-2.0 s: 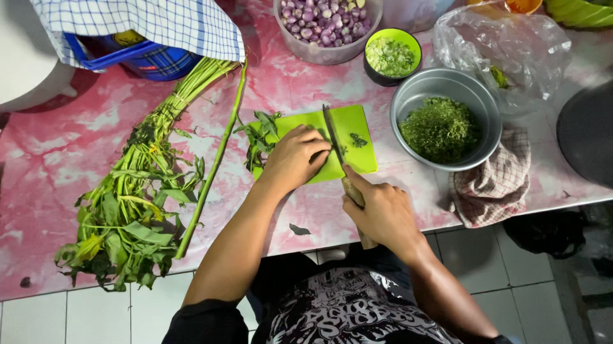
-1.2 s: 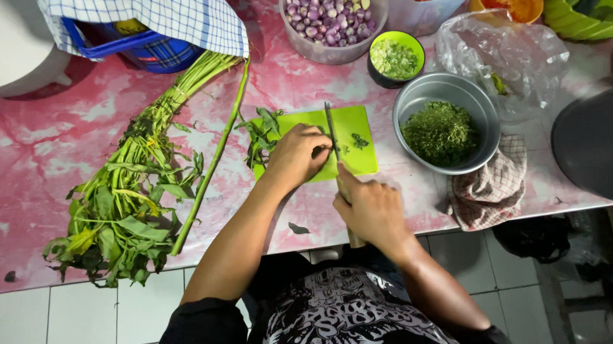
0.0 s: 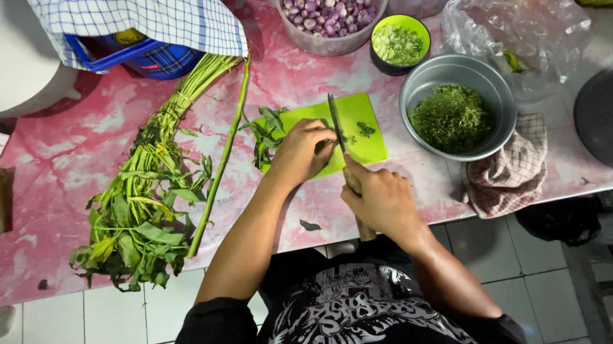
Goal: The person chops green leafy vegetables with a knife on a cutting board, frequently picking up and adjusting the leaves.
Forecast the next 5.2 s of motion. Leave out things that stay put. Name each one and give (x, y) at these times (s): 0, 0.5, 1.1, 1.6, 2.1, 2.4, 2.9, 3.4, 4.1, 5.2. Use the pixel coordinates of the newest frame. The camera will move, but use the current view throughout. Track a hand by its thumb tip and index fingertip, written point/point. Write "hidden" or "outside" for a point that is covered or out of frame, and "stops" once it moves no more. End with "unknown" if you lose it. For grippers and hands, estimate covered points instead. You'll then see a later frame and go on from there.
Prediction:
left hand: (332, 146)/(334, 140) (331, 146)/(331, 139) (332, 146)/(333, 142) (330, 144)/(331, 138) (331, 145)/(332, 139) (330, 143)/(328, 139) (331, 146)/(331, 141) (329, 145)/(329, 142) (329, 150)/(330, 145) (328, 156)/(325, 151)
right hand: (347, 190)/(348, 158) (350, 196)/(350, 161) (343, 187)/(345, 153) (344, 196)/(346, 161) (339, 196)/(342, 165) (342, 200)/(343, 165) (336, 196)/(340, 163) (337, 190)/(340, 158) (334, 191)/(339, 158) (339, 201)/(344, 165)

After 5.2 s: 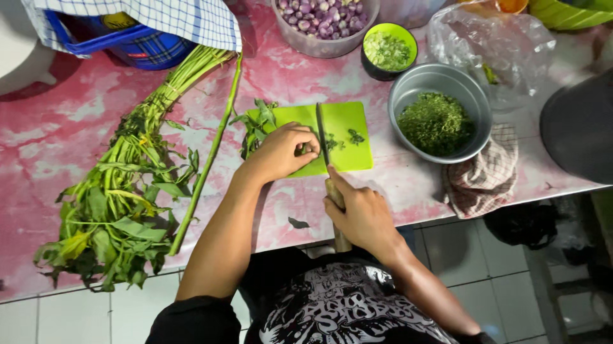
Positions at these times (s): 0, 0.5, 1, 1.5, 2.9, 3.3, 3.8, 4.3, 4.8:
knife with wooden handle: (329, 172) (351, 167) (348, 169) (341, 174) (336, 180) (333, 178) stops
right hand: (326, 201)/(331, 166) (347, 193)/(352, 160) (344, 197)/(350, 163) (338, 201)/(341, 167) (332, 208)/(336, 175) (328, 207)/(334, 173) (326, 199)/(332, 166) (330, 203)/(337, 169) (330, 202)/(336, 169)

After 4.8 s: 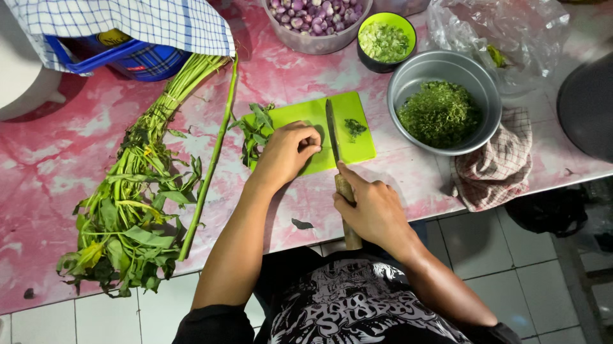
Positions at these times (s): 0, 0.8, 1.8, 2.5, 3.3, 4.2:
right hand: (336, 197)/(341, 163) (336, 194)/(340, 159) (334, 199)/(339, 166) (327, 195)/(333, 163) stops

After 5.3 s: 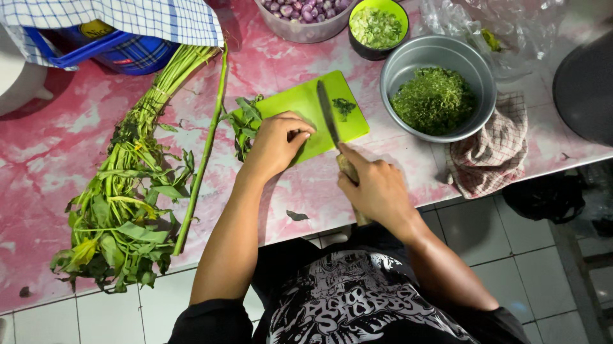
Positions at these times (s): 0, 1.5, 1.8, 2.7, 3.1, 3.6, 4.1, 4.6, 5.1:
knife with wooden handle: (340, 149) (325, 147) (324, 149) (323, 156) (357, 154) (339, 152) (331, 153) (329, 157) (327, 161)
small bunch of green leaves: (296, 135) (295, 136) (295, 135) (296, 138) (303, 137) (311, 136) (311, 145) stops
left hand: (309, 136)/(313, 130) (304, 135)/(309, 131) (306, 136)/(309, 131) (305, 139)/(309, 135) (312, 138)/(314, 133) (318, 136)/(316, 130) (318, 142)/(318, 137) (315, 143)/(311, 140) (318, 149)/(310, 144)
right hand: (340, 177)/(341, 143) (326, 175)/(330, 142) (322, 177)/(326, 144) (323, 184)/(326, 148) (357, 181)/(358, 147) (340, 180)/(341, 144) (332, 180)/(333, 148) (329, 182)/(329, 150) (324, 189)/(327, 155)

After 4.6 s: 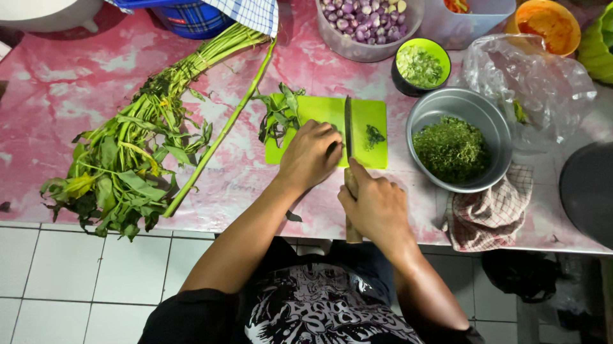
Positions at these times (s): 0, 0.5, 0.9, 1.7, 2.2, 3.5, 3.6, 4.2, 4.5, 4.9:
left hand: (341, 149)/(338, 144) (341, 155)/(336, 148) (340, 154)/(336, 147) (338, 149)/(338, 146) (337, 149)/(339, 145) (340, 154)/(339, 148) (340, 156)/(340, 148) (341, 153)/(342, 147) (341, 150)/(342, 147) (315, 132)/(316, 130)

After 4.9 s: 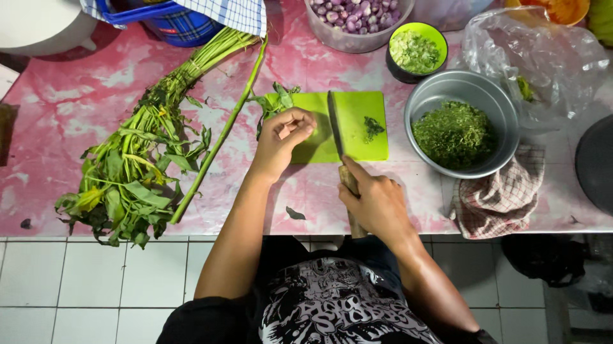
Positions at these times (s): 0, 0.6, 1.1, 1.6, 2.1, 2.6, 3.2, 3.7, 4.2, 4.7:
knife with wooden handle: (342, 161) (346, 158) (325, 154) (316, 151) (324, 155) (337, 157) (324, 152) (355, 165) (356, 172) (373, 164)
loose green leafy sprigs: (276, 103) (276, 103) (276, 103) (276, 103) (276, 103) (278, 107) (271, 109) (262, 113) stops
left hand: (310, 130)/(311, 128) (311, 134)/(310, 131) (299, 135)/(297, 132) (297, 137)/(295, 131) (299, 135)/(300, 127) (283, 115)/(282, 112) (247, 97)/(242, 93) (330, 136)/(327, 129) (321, 126)/(318, 120) (322, 141)/(322, 138)
right hand: (340, 188)/(346, 155) (342, 186)/(351, 155) (323, 182)/(330, 149) (315, 179)/(321, 144) (321, 183)/(327, 149) (334, 183)/(342, 151) (324, 179)/(330, 146) (351, 189)/(360, 158) (359, 200)/(363, 167) (369, 192)/(378, 157)

